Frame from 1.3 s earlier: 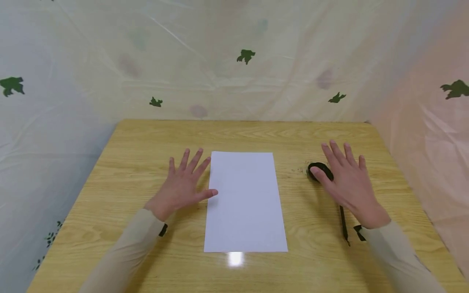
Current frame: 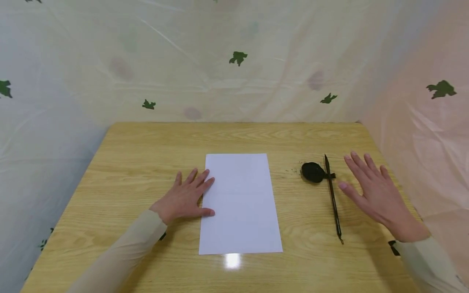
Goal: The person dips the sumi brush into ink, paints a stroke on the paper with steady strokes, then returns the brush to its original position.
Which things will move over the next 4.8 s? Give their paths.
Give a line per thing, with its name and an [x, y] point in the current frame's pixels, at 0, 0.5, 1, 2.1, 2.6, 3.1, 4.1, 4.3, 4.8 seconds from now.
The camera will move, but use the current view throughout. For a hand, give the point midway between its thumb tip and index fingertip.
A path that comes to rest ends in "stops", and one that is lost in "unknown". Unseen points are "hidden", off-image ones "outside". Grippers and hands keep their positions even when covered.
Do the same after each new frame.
right hand: [344, 171] [342, 180] [338, 186] [331, 197] [329, 199] [327, 199] [330, 198] stops

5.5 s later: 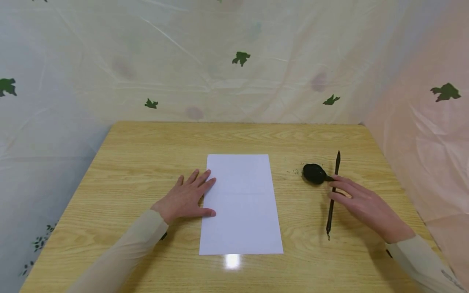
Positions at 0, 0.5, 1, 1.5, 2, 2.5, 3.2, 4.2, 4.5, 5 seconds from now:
dark sumi brush: [333, 196] [337, 192] [343, 189] [359, 181] [375, 161] [372, 151] [361, 148] stops
right hand: [336, 196] [339, 192] [343, 184] [349, 172] [358, 158] [358, 152] [350, 150] stops

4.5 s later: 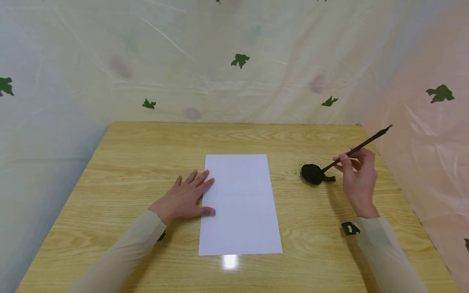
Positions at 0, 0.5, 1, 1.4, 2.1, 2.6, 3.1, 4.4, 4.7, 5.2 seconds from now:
dark sumi brush: [355, 149] [358, 150] [355, 151] [353, 152] [355, 152] [358, 153] [379, 152] [344, 153] [324, 154] [296, 156]
right hand: [346, 151] [348, 153] [347, 153] [346, 154] [347, 155] [351, 155] [363, 153] [332, 151] [315, 154] [288, 156]

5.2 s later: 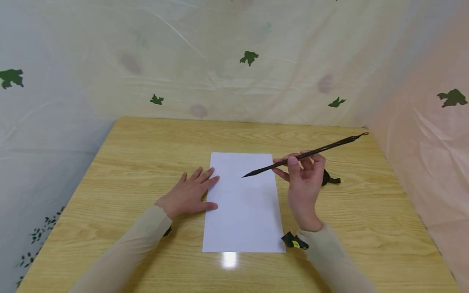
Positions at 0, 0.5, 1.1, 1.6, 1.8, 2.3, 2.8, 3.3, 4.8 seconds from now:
dark sumi brush: [304, 155] [281, 157] [266, 160] [256, 161] [252, 162] [245, 163] [242, 164] stops
right hand: [296, 155] [274, 158] [260, 161] [248, 164] [245, 166] [238, 167] [236, 168] stops

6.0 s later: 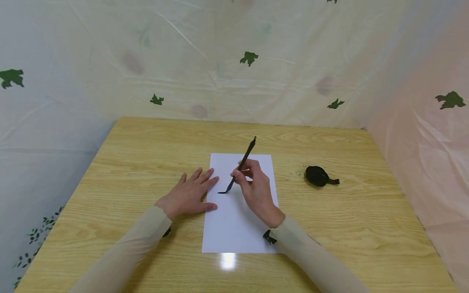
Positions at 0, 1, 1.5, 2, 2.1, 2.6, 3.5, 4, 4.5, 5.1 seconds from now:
dark sumi brush: [241, 165] [247, 166] [251, 166] [254, 165] [255, 166] [257, 166] [263, 165] [266, 166] [270, 166] [274, 166]
right hand: [236, 169] [242, 168] [245, 169] [248, 168] [249, 168] [252, 168] [257, 169] [260, 169] [264, 169] [268, 169]

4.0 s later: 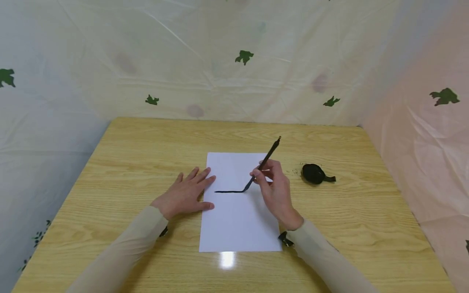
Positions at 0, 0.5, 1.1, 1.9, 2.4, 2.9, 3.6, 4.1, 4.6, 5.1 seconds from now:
dark sumi brush: [262, 164] [267, 165] [270, 165] [275, 166] [279, 166] [282, 166] [286, 166] [288, 166] [290, 166] [293, 165]
right hand: [257, 168] [260, 168] [264, 168] [270, 170] [273, 169] [276, 169] [280, 170] [283, 169] [285, 169] [288, 167]

